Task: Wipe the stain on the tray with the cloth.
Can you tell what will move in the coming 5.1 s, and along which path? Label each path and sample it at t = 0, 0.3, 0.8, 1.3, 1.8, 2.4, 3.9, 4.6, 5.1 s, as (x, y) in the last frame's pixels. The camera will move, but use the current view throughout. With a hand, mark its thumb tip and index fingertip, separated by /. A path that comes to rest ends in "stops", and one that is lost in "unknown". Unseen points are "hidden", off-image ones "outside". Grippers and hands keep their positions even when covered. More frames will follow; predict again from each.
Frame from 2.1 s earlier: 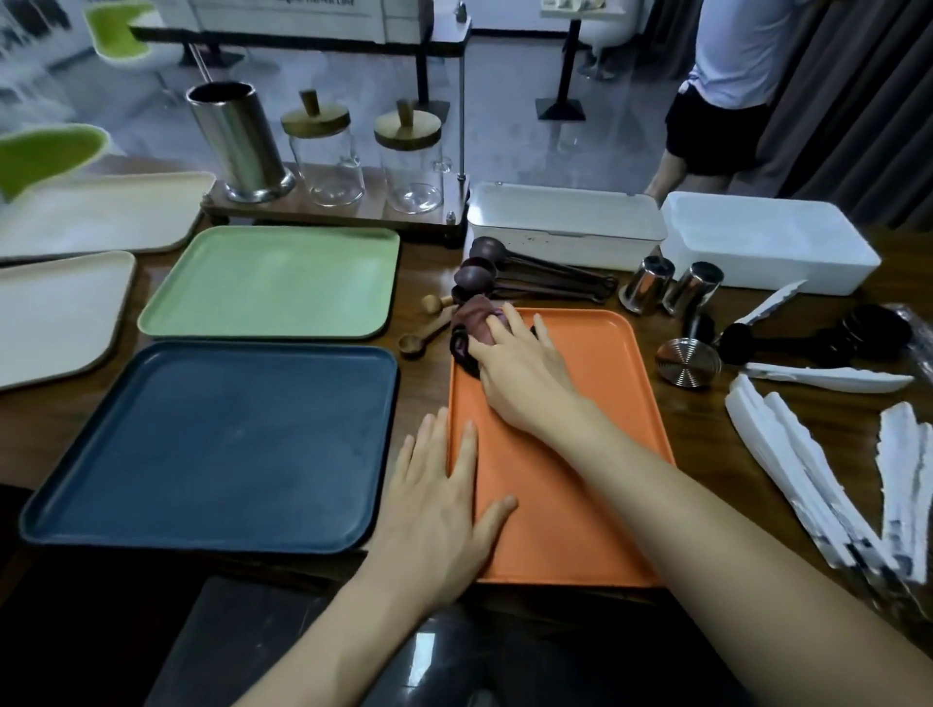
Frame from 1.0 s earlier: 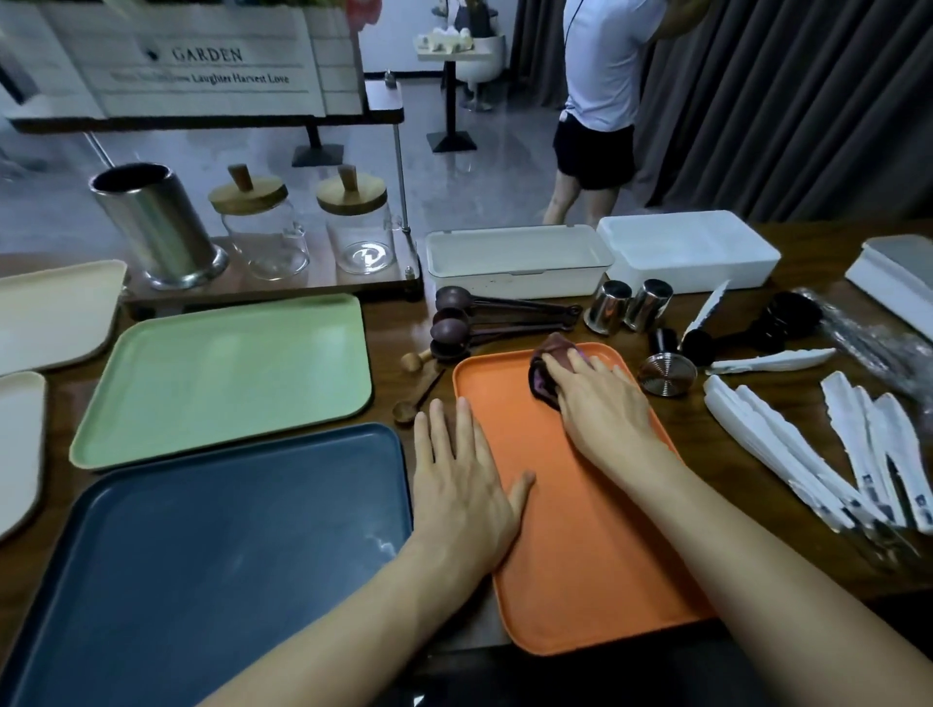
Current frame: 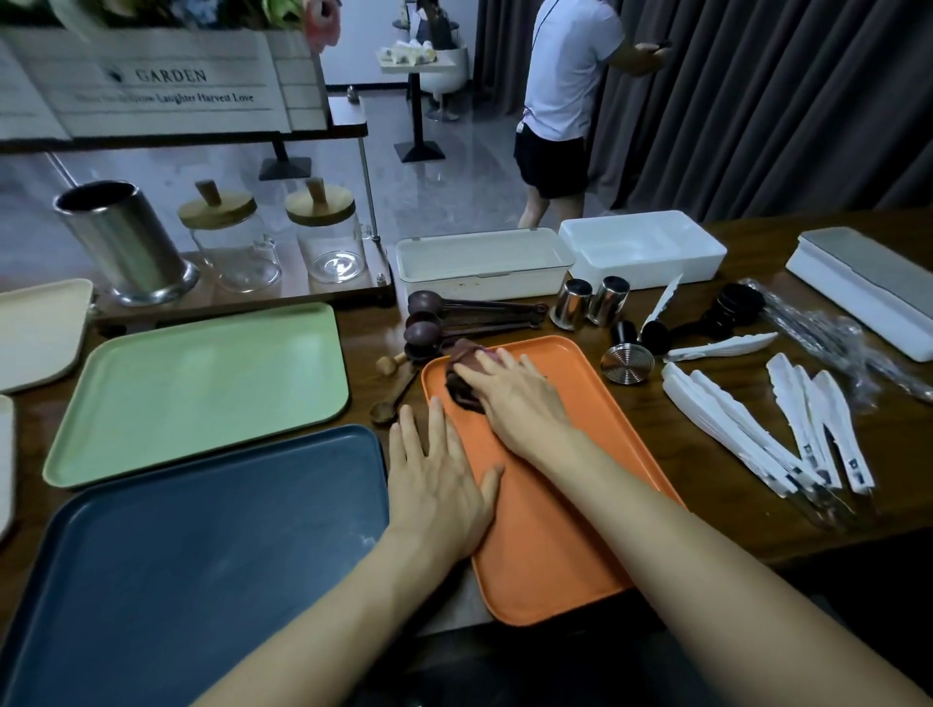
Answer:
dark maroon and black cloth: (465, 376) (528, 367) (543, 516) (544, 400) (548, 401) (456, 417) (565, 547) (525, 519) (714, 468)
left hand: (496, 456)/(441, 405) (492, 457)/(438, 408) (475, 448)/(441, 408) (481, 451)/(443, 407) (560, 596)/(450, 473) (553, 616)/(452, 468) (510, 522)/(489, 490) (493, 513)/(492, 466) (535, 625)/(533, 575)
right hand: (481, 386)/(457, 362) (539, 375)/(526, 349) (564, 533)/(530, 493) (551, 403)/(531, 371) (548, 402)/(528, 371) (457, 423)/(435, 392) (545, 461)/(538, 466) (534, 536)/(524, 490) (693, 480)/(702, 451)

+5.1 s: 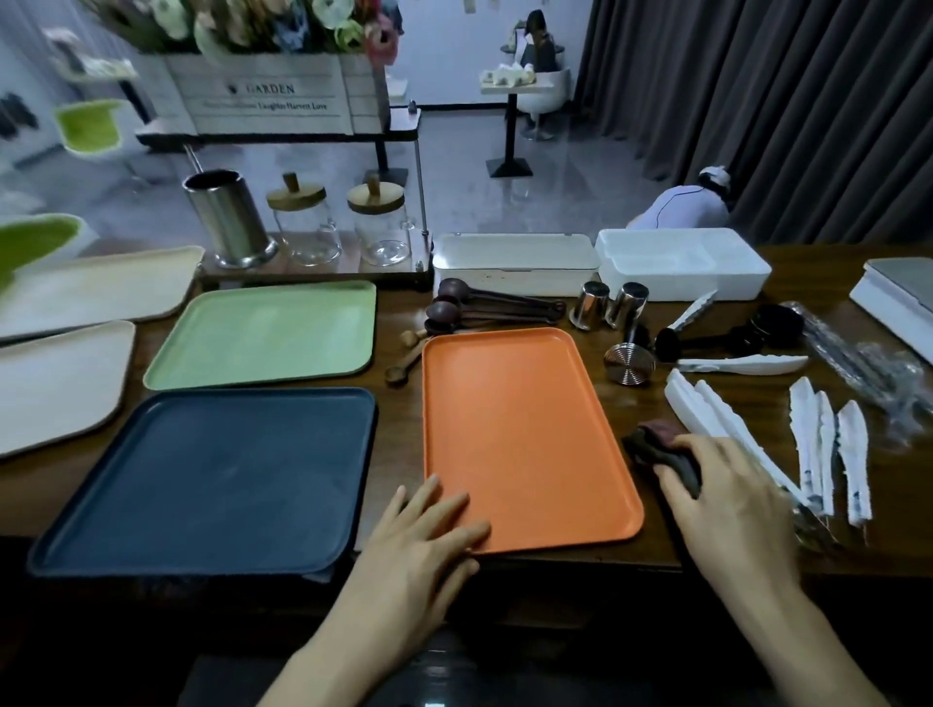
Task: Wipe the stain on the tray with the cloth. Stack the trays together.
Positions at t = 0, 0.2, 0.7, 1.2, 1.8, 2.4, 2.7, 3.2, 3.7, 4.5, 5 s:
dark maroon and black cloth: (663, 453) (653, 463) (583, 459) hidden hidden hidden hidden hidden hidden hidden hidden
cream tray: (95, 289) (95, 289) (95, 289) (95, 289) (95, 289) (78, 287) (73, 254) (87, 260) (7, 260) stops
cream tray: (55, 385) (55, 385) (55, 385) (55, 385) (55, 385) (55, 385) (55, 385) (55, 385) outside outside outside
left hand: (474, 563)/(487, 527) (470, 559)/(486, 518) (216, 498)/(221, 440) outside/(1, 378) outside (23, 325)/(21, 297) (29, 294)/(30, 266) (57, 296)/(59, 269) outside outside outside
right hand: (661, 474)/(677, 449) (647, 493)/(669, 462) (386, 459)/(392, 428) (139, 382)/(150, 363) (90, 293)/(139, 274) (95, 314)/(149, 287) (62, 288)/(142, 270) (92, 292)/(161, 258) (46, 381)/(89, 335) (55, 361)/(87, 322) (54, 275)/(122, 244)

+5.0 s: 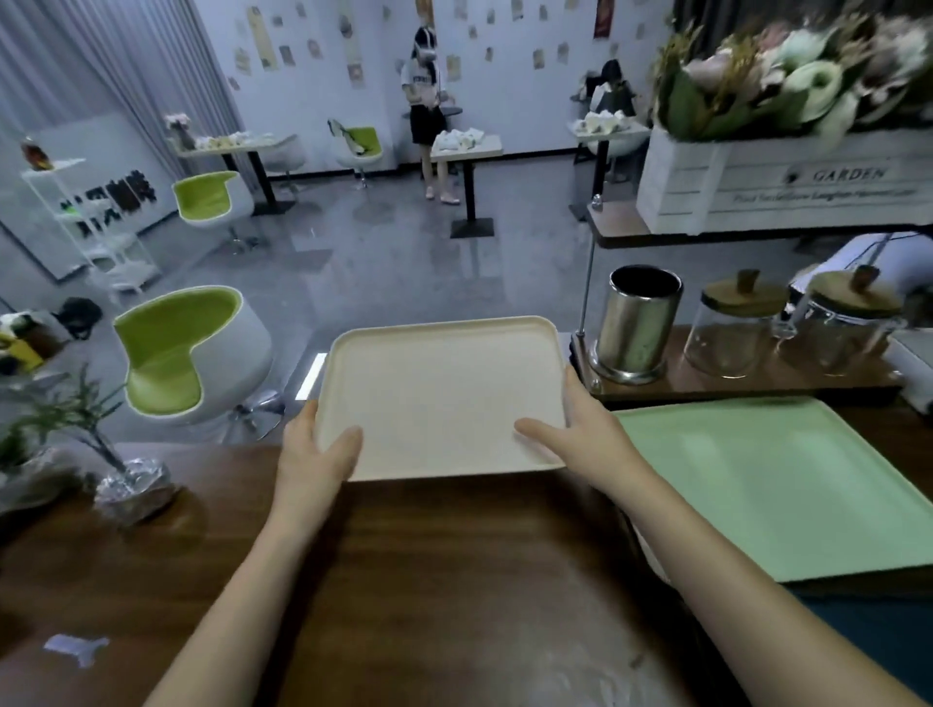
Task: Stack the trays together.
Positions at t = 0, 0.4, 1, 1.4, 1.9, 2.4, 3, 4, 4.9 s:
cream tray: (445, 398) (461, 369) (463, 379) (461, 383) (461, 385) (461, 385) (461, 385) hidden hidden
light green tray: (773, 484) (773, 484) (773, 484) (773, 484) (773, 484) (773, 484) (765, 495) (440, 386) (458, 384)
left hand: (360, 431)/(346, 410) (405, 382)/(382, 366) (417, 398)/(377, 380) (435, 426)/(389, 380) (517, 463)/(494, 414) (711, 543)/(649, 493) (771, 586)/(650, 502) (384, 425)/(348, 394) (408, 389)/(390, 379)
right hand: (514, 422)/(547, 368) (493, 382)/(545, 379) (499, 390)/(547, 383) (506, 390)/(552, 373) (615, 454)/(617, 430) (866, 524)/(870, 478) (865, 532)/(871, 468) (493, 423)/(529, 378) (503, 383)/(535, 382)

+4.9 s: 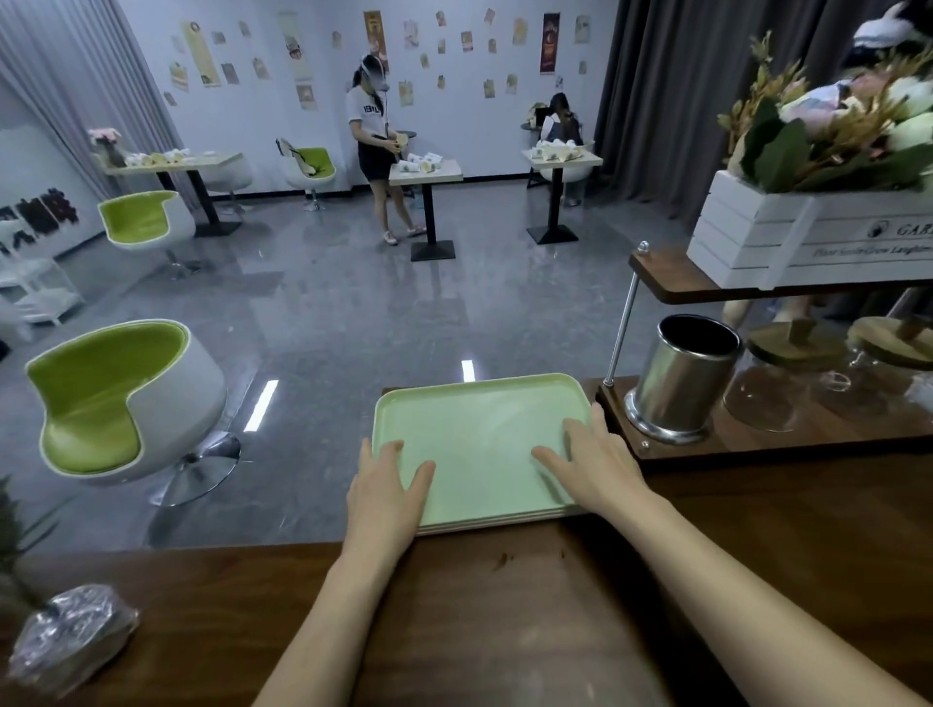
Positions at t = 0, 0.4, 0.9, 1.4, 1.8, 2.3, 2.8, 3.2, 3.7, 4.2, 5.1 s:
dark blue tray: outside outside outside outside outside outside (708, 663) (518, 554) (482, 442) stops
left hand: (427, 461)/(400, 446) (417, 460)/(403, 453) (529, 548)/(521, 532) outside outside outside outside/(600, 706) (474, 635)/(426, 585) (429, 469)/(404, 453) (425, 457)/(406, 447) (429, 460)/(402, 436)
right hand: (537, 448)/(567, 442) (534, 450)/(568, 424) (680, 586)/(663, 528) outside outside outside outside/(893, 622) (639, 611)/(642, 530) (555, 448)/(568, 422) (555, 442)/(576, 439) (544, 449)/(587, 443)

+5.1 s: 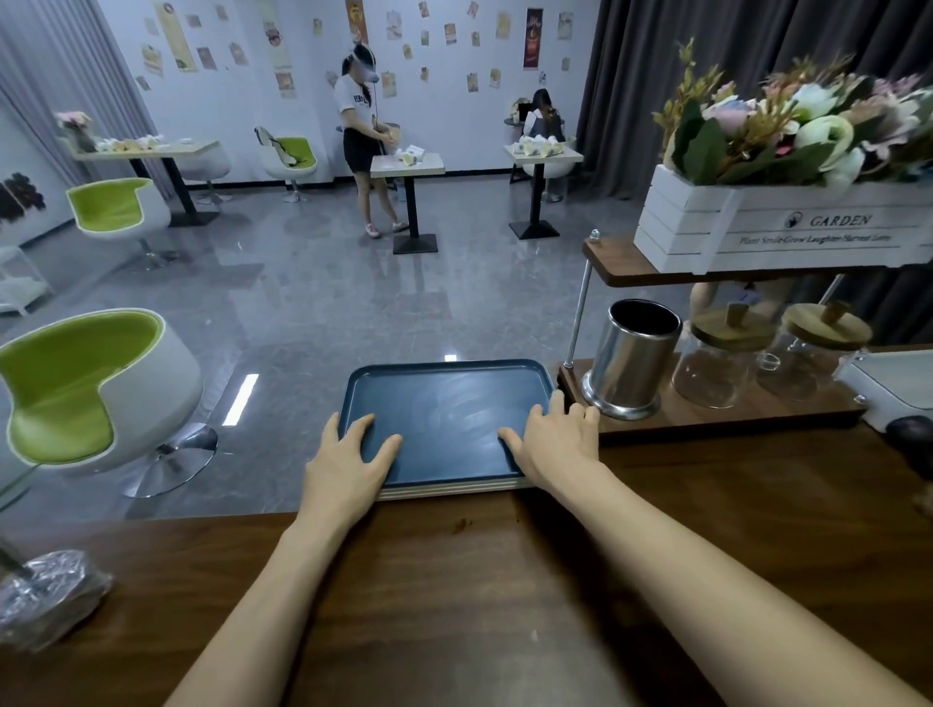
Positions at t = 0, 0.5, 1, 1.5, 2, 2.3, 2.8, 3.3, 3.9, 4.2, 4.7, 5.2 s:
left hand: (395, 435)/(371, 414) (386, 440)/(363, 416) (371, 445)/(340, 422) (401, 463)/(348, 423) (421, 503)/(363, 430) (427, 540)/(371, 465) outside outside outside outside outside outside
right hand: (505, 425)/(546, 421) (503, 429)/(540, 429) (494, 465)/(512, 430) (487, 493)/(519, 432) (494, 493)/(520, 435) (597, 557)/(620, 476) outside outside outside outside outside outside

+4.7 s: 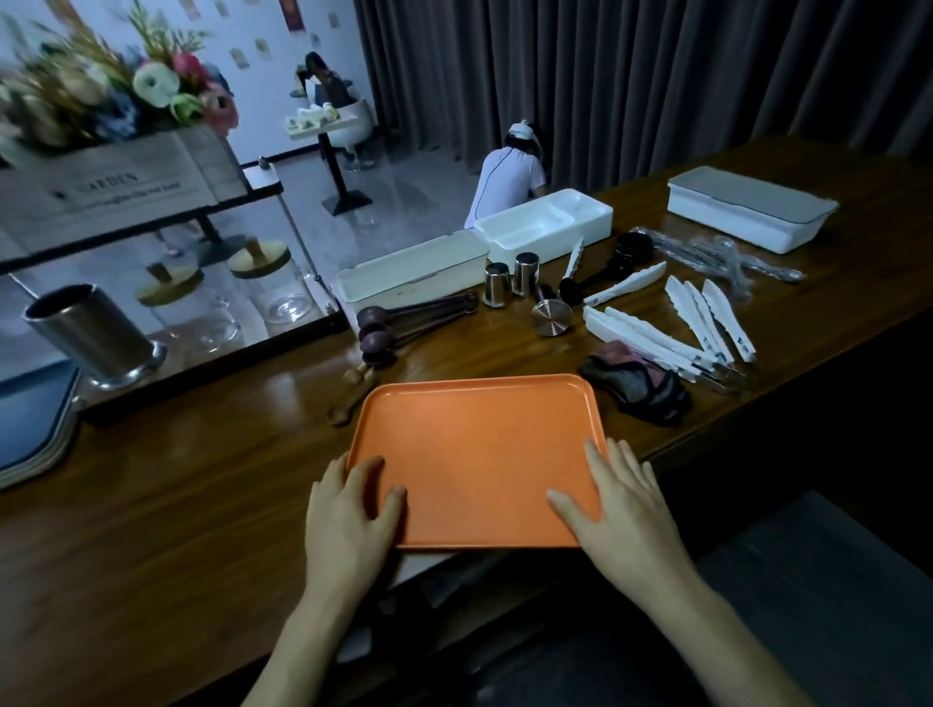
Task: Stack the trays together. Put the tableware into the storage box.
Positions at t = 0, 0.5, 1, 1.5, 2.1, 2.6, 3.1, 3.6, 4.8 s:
orange tray: (478, 461) (373, 497) (95, 563) outside outside outside outside outside outside
left hand: (400, 482)/(375, 454) (266, 567)/(242, 540) outside outside outside outside outside (18, 527)/(14, 498) (379, 298)/(366, 283)
right hand: (548, 483)/(590, 427) (425, 517)/(454, 458) (100, 573)/(152, 519) outside/(24, 476) outside/(18, 410) outside/(31, 413) outside/(21, 422) (63, 503)/(61, 472) (469, 242)/(462, 236)

